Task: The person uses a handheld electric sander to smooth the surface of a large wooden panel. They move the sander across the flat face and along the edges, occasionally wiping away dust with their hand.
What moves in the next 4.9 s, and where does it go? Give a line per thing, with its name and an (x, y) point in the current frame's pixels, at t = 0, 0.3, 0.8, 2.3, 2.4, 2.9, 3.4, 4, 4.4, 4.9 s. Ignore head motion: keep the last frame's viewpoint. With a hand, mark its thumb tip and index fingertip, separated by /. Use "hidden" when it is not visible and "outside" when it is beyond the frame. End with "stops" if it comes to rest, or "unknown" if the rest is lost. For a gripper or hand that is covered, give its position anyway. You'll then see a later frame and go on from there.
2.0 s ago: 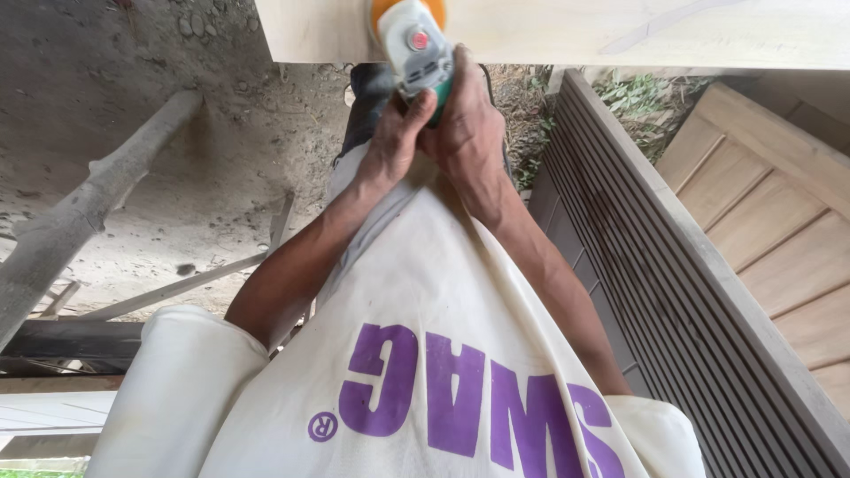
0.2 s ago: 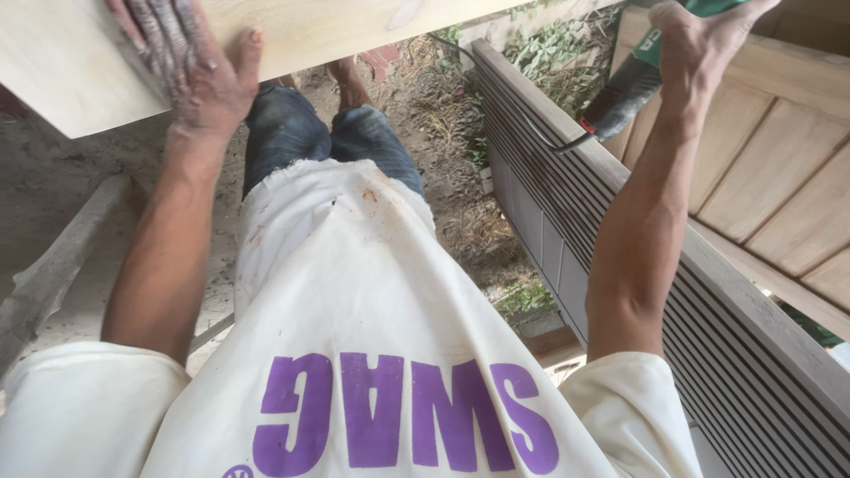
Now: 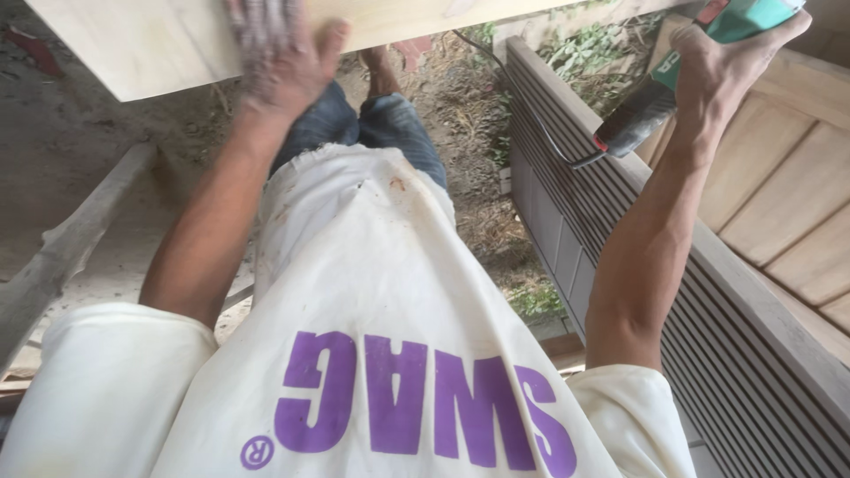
green and grey electric sander with orange disc: (697, 56) (616, 64) (351, 98) (349, 74) (360, 71) (330, 63) (293, 72) (486, 35) outside outside
right hand: (693, 55)/(766, 1) (597, 74)/(662, 29) (352, 117)/(387, 74) (333, 101)/(373, 52) (337, 99)/(380, 53) (332, 91)/(360, 39) (310, 102)/(333, 48) (459, 55)/(512, 20) (567, 11)/outside outside

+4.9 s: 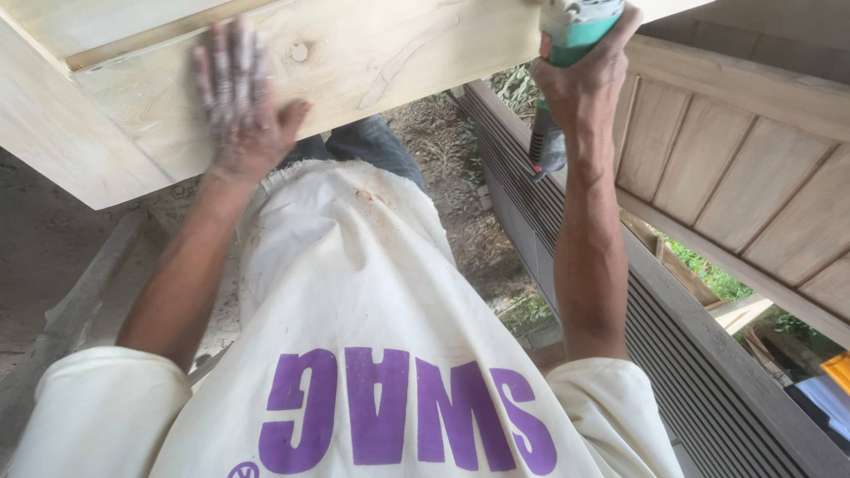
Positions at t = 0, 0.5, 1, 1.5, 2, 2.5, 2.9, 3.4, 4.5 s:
green and grey electric sander with orange disc: (574, 37) (599, 46) (418, 89) (138, 188) (231, 170) (390, 112) (489, 72) (566, 70) (138, 161)
left hand: (304, 102)/(259, 36) (196, 109)/(100, 83) (331, 176)/(336, 130) (160, 228)/(185, 181) (242, 217)/(272, 180) (390, 156)/(399, 137) (388, 114)/(384, 89) (226, 90)/(162, 22) outside
right hand: (550, 55)/(609, 12) (599, 49)/outside (414, 117)/(439, 81) (189, 218)/(178, 158) (253, 205)/(268, 150) (364, 134)/(411, 102) (473, 82)/(514, 45) (573, 71)/(586, 46) (179, 201)/(173, 138)

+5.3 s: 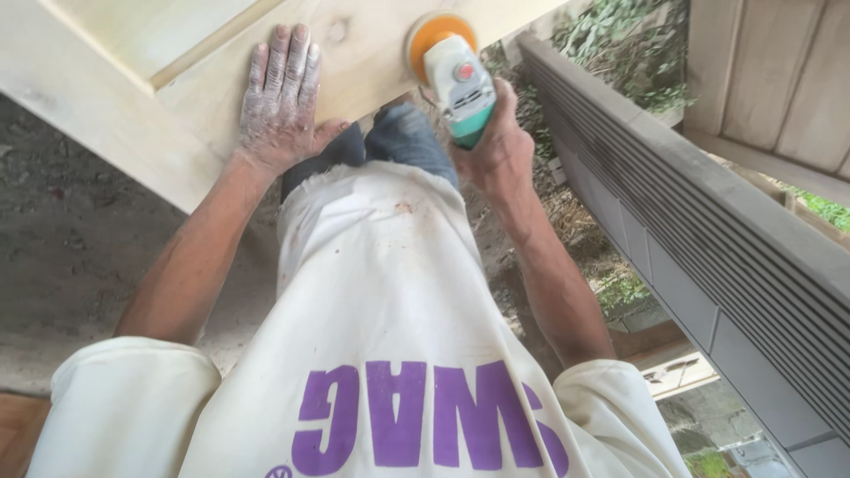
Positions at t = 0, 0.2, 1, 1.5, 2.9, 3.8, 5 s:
green and grey electric sander with orange disc: (464, 98) (561, 43) outside outside (345, 119) (310, 149) (286, 153)
left hand: (348, 119)/(312, 44) (407, 91)/(377, 6) (523, 33)/outside (287, 125)/(218, 105) (358, 163)/(370, 139) (331, 180)/(344, 171) (305, 191)/(316, 172)
right hand: (462, 132)/(501, 77) (538, 67)/(590, 29) outside outside (357, 141)/(368, 93) (321, 182)/(320, 128) (294, 193)/(296, 134)

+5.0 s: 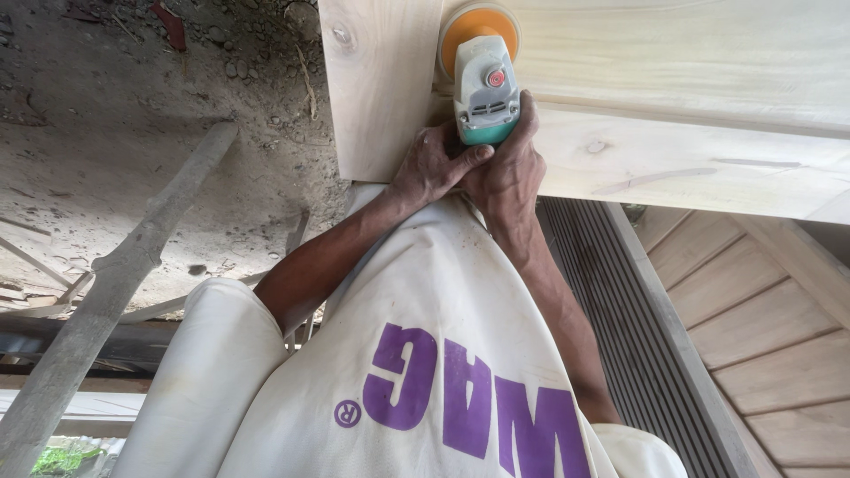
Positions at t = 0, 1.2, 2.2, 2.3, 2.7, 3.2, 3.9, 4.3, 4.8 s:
green and grey electric sander with orange disc: (486, 104) (511, 43) (584, 35) (620, 38) (694, 40) (751, 63) outside (714, 55) (743, 58)
left hand: (492, 154)/(477, 136) (510, 93)/(494, 82) (583, 85)/(560, 77) (611, 88)/(581, 84) (680, 93)/(637, 92) (733, 111)/(679, 109) outside/(799, 140) (694, 103)/(652, 116) (729, 109)/(684, 115)
right hand: (456, 145)/(530, 96) (486, 74)/(561, 29) (550, 68)/(642, 29) (585, 59)/(678, 30) (646, 56)/(748, 36) (705, 76)/(803, 65) (846, 105)/outside (685, 89)/(773, 65) (711, 94)/(803, 69)

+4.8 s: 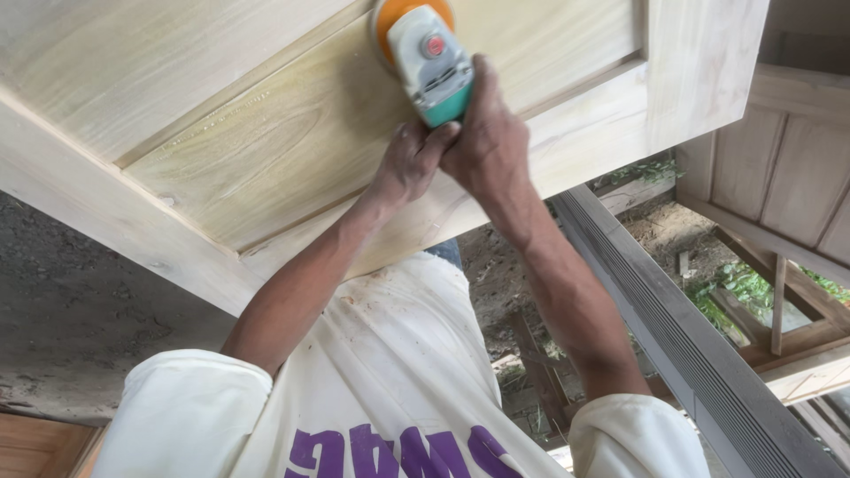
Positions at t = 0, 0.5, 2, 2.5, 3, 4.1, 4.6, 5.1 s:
green and grey electric sander with orange disc: (437, 80) (579, 27) (494, 90) (581, 97) (521, 104) (554, 62) (491, 80) (555, 48)
left hand: (452, 125)/(452, 133) (578, 76)/(551, 99) (506, 136)/(491, 147) (574, 142)/(546, 144) (533, 148)/(517, 151) (552, 104)/(533, 114) (510, 122)/(499, 135) (560, 67)/(535, 85)
right hand: (440, 118)/(482, 60) (540, 58)/(622, 13) (487, 129)/(548, 78) (546, 118)/(611, 96) (510, 136)/(565, 96) (539, 78)/(597, 42) (493, 117)/(544, 66) (535, 56)/(584, 33)

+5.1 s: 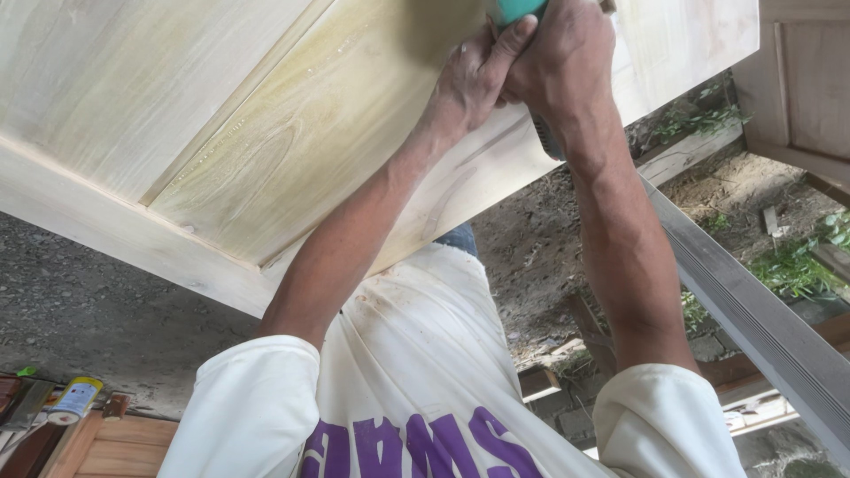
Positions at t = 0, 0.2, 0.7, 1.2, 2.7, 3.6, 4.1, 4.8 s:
green and grey electric sander with orange disc: (515, 11) (484, 17) (550, 33) (462, 46) (568, 90) (342, 210) (475, 121) (356, 214)
left hand: (518, 33)/(511, 54) (489, 51)/(493, 64) (546, 84)/(532, 103) (476, 93)/(481, 105) (563, 142)/(555, 137) (361, 242)/(377, 222) (483, 166)/(485, 140) (368, 245)/(382, 226)
right hand: (495, 24)/outside (478, 38)/outside (523, 63)/(586, 24) (470, 84)/(512, 19) (546, 116)/(594, 81) (365, 228)/(368, 185) (462, 152)/(481, 126) (348, 239)/(358, 214)

